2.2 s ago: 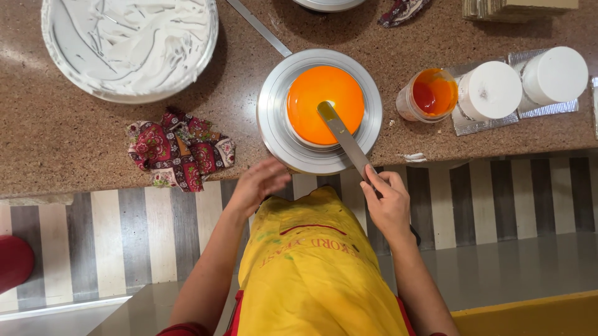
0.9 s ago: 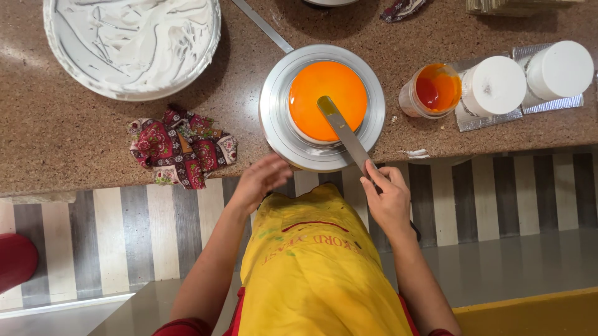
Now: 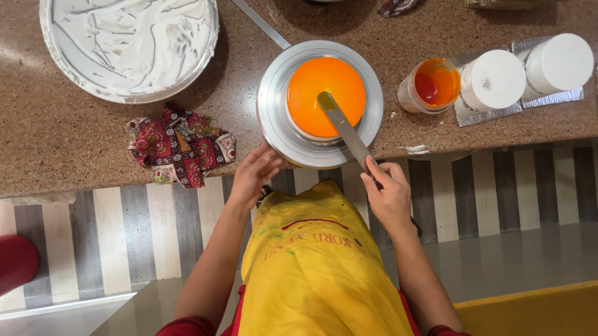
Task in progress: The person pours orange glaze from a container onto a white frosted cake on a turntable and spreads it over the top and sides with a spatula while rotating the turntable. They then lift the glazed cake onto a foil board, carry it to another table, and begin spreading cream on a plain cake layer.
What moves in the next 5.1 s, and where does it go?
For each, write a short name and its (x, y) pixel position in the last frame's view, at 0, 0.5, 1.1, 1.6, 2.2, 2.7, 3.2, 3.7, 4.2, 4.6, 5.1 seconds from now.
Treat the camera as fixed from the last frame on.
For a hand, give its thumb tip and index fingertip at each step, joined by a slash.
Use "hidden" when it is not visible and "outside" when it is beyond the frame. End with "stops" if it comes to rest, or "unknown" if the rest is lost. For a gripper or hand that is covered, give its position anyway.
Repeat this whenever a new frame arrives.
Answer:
metal spatula with black handle: (353, 142) (353, 141) (353, 141) (350, 142) (434, 172) (456, 150) (464, 61) (298, 75) (300, 81) stops
metal cake turntable with purple base: (320, 105) (322, 104) (322, 104) (320, 105) (311, 109) (319, 106) (315, 104) (308, 97) (309, 99) (310, 96) (302, 94)
left hand: (271, 160)/(275, 151) (279, 165)/(284, 158) (278, 166)/(285, 159) (276, 163)/(282, 155) (279, 162)/(278, 151) (288, 165)/(284, 150) (310, 155)/(306, 139) (312, 152)/(306, 131) (306, 150)/(300, 127) (305, 147)/(298, 125) (293, 143)/(286, 121)
right hand: (363, 177)/(368, 158) (363, 176)/(368, 157) (362, 175)/(367, 157) (361, 176)/(366, 157) (421, 154)/(423, 140) (459, 177)/(465, 166) (533, 65)/(521, 41) (322, 72)/(293, 64) (320, 81)/(295, 71) (325, 83)/(300, 73) (319, 81)/(296, 75)

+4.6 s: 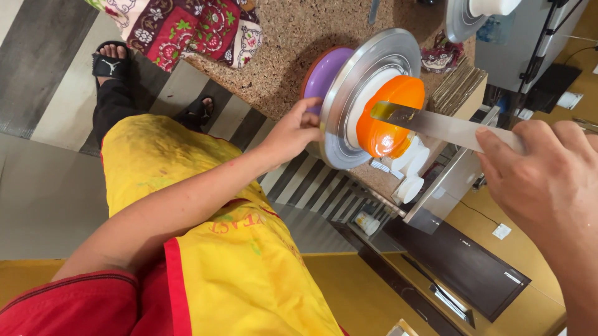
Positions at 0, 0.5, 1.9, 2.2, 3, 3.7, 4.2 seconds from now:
metal cake turntable with purple base: (367, 100) (370, 95) (375, 91) (376, 93) (378, 94) stops
left hand: (321, 138)/(320, 105) (319, 128)/(317, 93) (323, 124)/(317, 87) (323, 124)/(320, 91) (325, 122)/(322, 94) (323, 131)/(320, 103) (321, 137)/(323, 110)
right hand: (487, 158)/(483, 131) (488, 154)/(482, 130) (488, 158)/(485, 131) (485, 159)/(481, 133) (484, 162)/(484, 136) (480, 166)/(478, 138) (477, 165)/(476, 139)

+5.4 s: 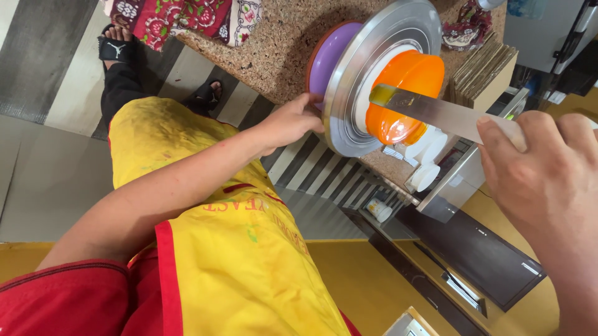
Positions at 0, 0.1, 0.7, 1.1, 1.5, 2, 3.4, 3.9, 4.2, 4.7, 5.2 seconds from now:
left hand: (320, 123)/(320, 92) (322, 121)/(323, 92) (318, 113)/(316, 78) (318, 110)/(316, 75) (318, 109)/(315, 74) (324, 119)/(321, 79) (323, 122)/(326, 92) (323, 111)/(321, 73) (325, 118)/(323, 84) (323, 108)/(322, 72) (326, 109)/(324, 74)

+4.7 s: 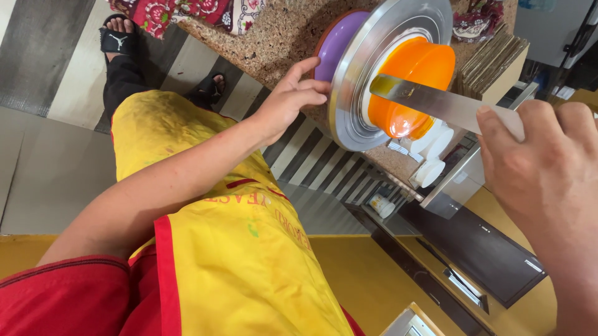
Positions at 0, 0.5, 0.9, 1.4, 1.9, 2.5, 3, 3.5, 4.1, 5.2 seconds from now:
metal spatula with black handle: (462, 112) (463, 110) (461, 110) (458, 113) (458, 116) (458, 113) (460, 112) (460, 113) (446, 219) (368, 234)
metal cake turntable with purple base: (388, 72) (389, 69) (389, 68) (389, 68) (390, 70) (390, 69) (386, 70) (385, 67) (394, 82) (379, 81)
left hand: (323, 102)/(322, 66) (325, 103)/(323, 68) (325, 101)/(322, 65) (326, 113)/(326, 81) (329, 113)/(331, 83) (327, 92)/(324, 59) (328, 112)/(327, 80) (315, 96)/(313, 65) (265, 102)/(274, 92) (306, 23)/(308, 30)
right hand: (485, 134)/(483, 109) (486, 135)/(483, 107) (489, 132)/(487, 113) (483, 134)/(487, 115) (480, 136)/(482, 114) (481, 137)/(481, 116) (484, 134)/(486, 113) (480, 136)/(481, 114) (437, 240)/(442, 228) (367, 238)/(365, 229)

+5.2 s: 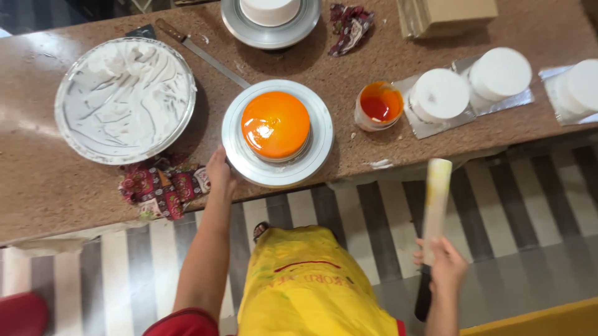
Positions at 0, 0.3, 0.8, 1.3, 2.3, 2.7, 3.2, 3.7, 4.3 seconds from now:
metal spatula with black handle: (433, 233) (481, 245) (381, 215) (360, 204) (434, 207) (494, 229) (486, 241) (469, 247) (508, 137)
square foil cake board: hidden hidden hidden hidden hidden hidden (450, 20) (450, 19) (479, 185)
left hand: (225, 150)/(232, 150) (302, 240)/(303, 238) (354, 236)/(357, 213) (336, 223)/(340, 197) (261, 196)/(253, 176) (330, 209)/(334, 206) (414, 52)/(406, 52) (422, 40)/(413, 38) (421, 188)/(431, 183)
right hand: (430, 238)/(428, 230) (481, 263)/(481, 253) (379, 219)/(372, 210) (355, 207)/(351, 200) (422, 233)/(423, 210) (475, 247)/(485, 247) (462, 254)/(472, 258) (443, 261)/(459, 267) (495, 176)/(497, 163)

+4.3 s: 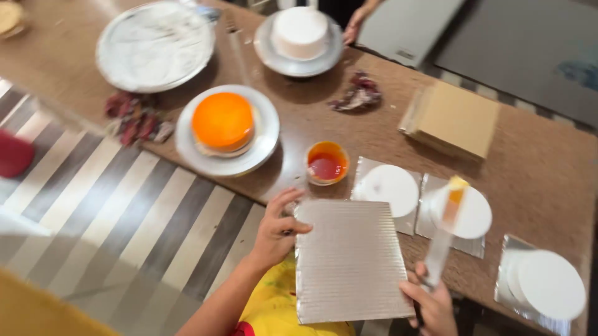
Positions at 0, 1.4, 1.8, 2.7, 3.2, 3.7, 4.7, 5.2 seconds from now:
metal spatula with black handle: (438, 252) (287, 192) (282, 188) (246, 185) (284, 220) (263, 180) (280, 212) (311, 285)
orange glazed cake: (223, 123) (223, 123) (223, 123) (223, 123) (223, 123) (226, 115) (240, 133) (283, 180)
square foil cake board: (350, 261) (183, 121) (174, 182) (189, 143) (166, 146) (167, 143) (150, 125) (289, 200)
left hand: (304, 233)/(311, 231) (173, 138)/(203, 139) (169, 193)/(203, 193) (161, 165)/(182, 169) (154, 175)/(177, 171) (168, 162)/(199, 156) (115, 138)/(138, 141) (269, 171)/(286, 190)
right hand: (403, 283)/(415, 274) (287, 202)/(294, 184) (287, 203)/(290, 186) (256, 213)/(260, 195) (287, 226)/(290, 218) (262, 177)/(262, 178) (282, 208)/(279, 208) (315, 283)/(314, 274)

